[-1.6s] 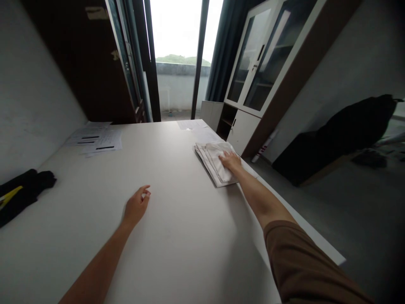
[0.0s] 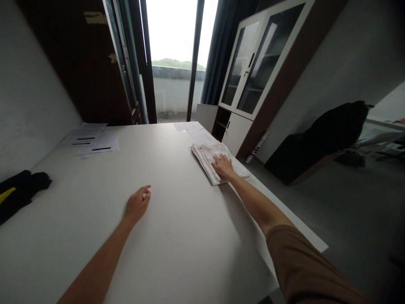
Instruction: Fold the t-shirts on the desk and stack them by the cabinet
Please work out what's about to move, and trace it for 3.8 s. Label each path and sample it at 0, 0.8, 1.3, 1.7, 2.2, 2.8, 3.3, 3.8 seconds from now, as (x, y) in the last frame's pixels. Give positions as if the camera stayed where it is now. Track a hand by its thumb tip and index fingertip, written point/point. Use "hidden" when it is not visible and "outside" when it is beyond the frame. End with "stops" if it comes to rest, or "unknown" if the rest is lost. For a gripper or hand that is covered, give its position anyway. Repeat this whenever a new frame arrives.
black printed t-shirt: (10, 197) (10, 197) (10, 197) (10, 197) outside (45, 242) (135, 221) (147, 206)
left hand: (148, 193)/(150, 187) (148, 194)/(152, 187) (147, 194)/(151, 188) (109, 203)/(113, 196) outside (82, 219)/(94, 213) (106, 202)/(105, 195) (122, 189)/(117, 186)
right hand: (212, 163)/(215, 157) (208, 152)/(212, 148) unknown

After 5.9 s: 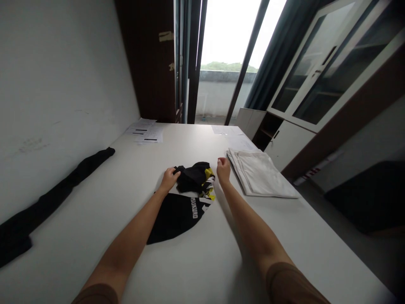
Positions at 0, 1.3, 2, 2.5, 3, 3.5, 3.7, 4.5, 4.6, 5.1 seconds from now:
black printed t-shirt: (188, 196) (181, 192) (177, 148) (178, 236) (180, 229) (181, 218) (180, 213) (175, 206) stops
left hand: (179, 172)/(179, 172) (151, 174)/(149, 175) (63, 45)/(68, 34) (171, 178)/(170, 171) (178, 180)/(175, 171) (177, 169)/(174, 162) (177, 167)/(173, 160) (233, 252)/(238, 236) (236, 253)/(237, 233) (225, 236)/(217, 234)
right hand: (217, 160)/(215, 160) (245, 158)/(243, 160) unknown

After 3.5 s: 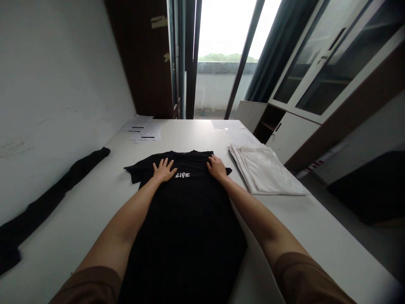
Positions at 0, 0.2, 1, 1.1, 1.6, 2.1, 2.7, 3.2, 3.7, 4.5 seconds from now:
black printed t-shirt: (182, 220) (181, 215) (176, 209) (176, 210) (176, 209) (178, 210) (181, 214) (182, 213) (183, 218) (179, 215)
left hand: (177, 168)/(173, 161) (176, 166)/(172, 159) (240, 261)/(246, 242) (243, 261)/(244, 238) (231, 243)/(222, 240) (233, 277)/(231, 275) outside/(236, 273) (233, 265)/(236, 270) (188, 191)/(189, 184) (160, 169)/(153, 163)
right hand: (208, 163)/(208, 158) (219, 158)/(219, 153) (225, 171)/(221, 167) (226, 171)/(221, 166) (223, 172)/(222, 163) (227, 168)/(224, 162) (227, 168)/(226, 162) (228, 169)/(229, 160) (206, 173)/(202, 167) (210, 166)/(215, 161)

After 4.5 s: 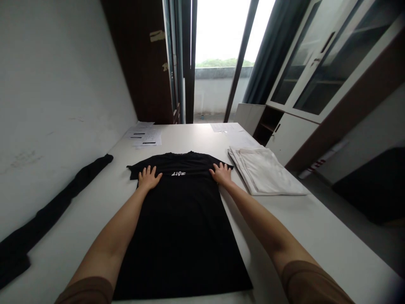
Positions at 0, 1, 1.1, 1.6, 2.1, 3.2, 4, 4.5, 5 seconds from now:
black printed t-shirt: (181, 218) (184, 203) (185, 203) (182, 203) (178, 206) (180, 212) stops
left hand: (162, 173)/(155, 167) (184, 160)/(181, 155) (183, 159)/(179, 153) (167, 164)/(164, 159) (148, 169)/(144, 164) (250, 292)/(255, 281) (245, 274)/(244, 274) (246, 280)/(251, 265) (239, 273)/(247, 254)
right hand: (210, 169)/(215, 164) (199, 162)/(200, 156) (201, 161)/(201, 156) (209, 158)/(208, 158) (215, 174)/(214, 167) (226, 171)/(224, 166) (226, 170)/(227, 166) (227, 170)/(227, 169) (228, 168)/(227, 168)

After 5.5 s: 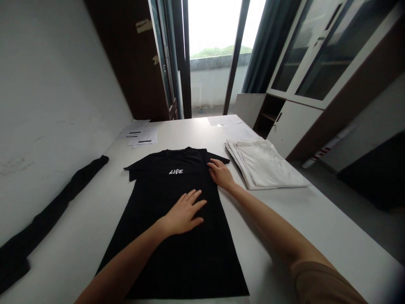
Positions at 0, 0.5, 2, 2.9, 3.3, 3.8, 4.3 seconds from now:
left hand: (201, 219)/(206, 201) (170, 184)/(167, 175) (206, 203)/(202, 186) (196, 187)/(192, 175) (228, 231)/(226, 207) (226, 246)/(226, 216) (200, 246)/(201, 219)

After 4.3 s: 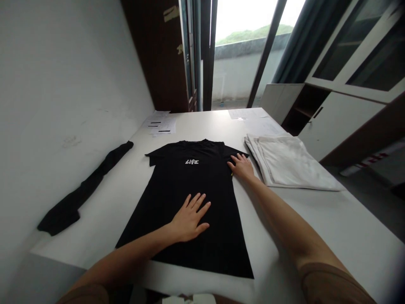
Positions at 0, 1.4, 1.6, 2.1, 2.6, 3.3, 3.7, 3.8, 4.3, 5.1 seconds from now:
left hand: (209, 227)/(212, 205) (187, 171)/(185, 163) (167, 162)/(164, 157) (187, 168)/(185, 159) (249, 238)/(255, 219) (248, 262)/(251, 263) (247, 260)/(253, 256) (235, 235)/(243, 228) (179, 166)/(177, 159) (179, 167)/(177, 160)
right hand: (228, 163)/(232, 157) (240, 158)/(236, 153) (237, 158)/(234, 153) (239, 156)/(236, 152) (237, 159)/(236, 155) (234, 156)/(237, 150) (230, 156)/(232, 149) (221, 159)/(221, 152) (210, 162)/(215, 154) (202, 154)/(205, 146)

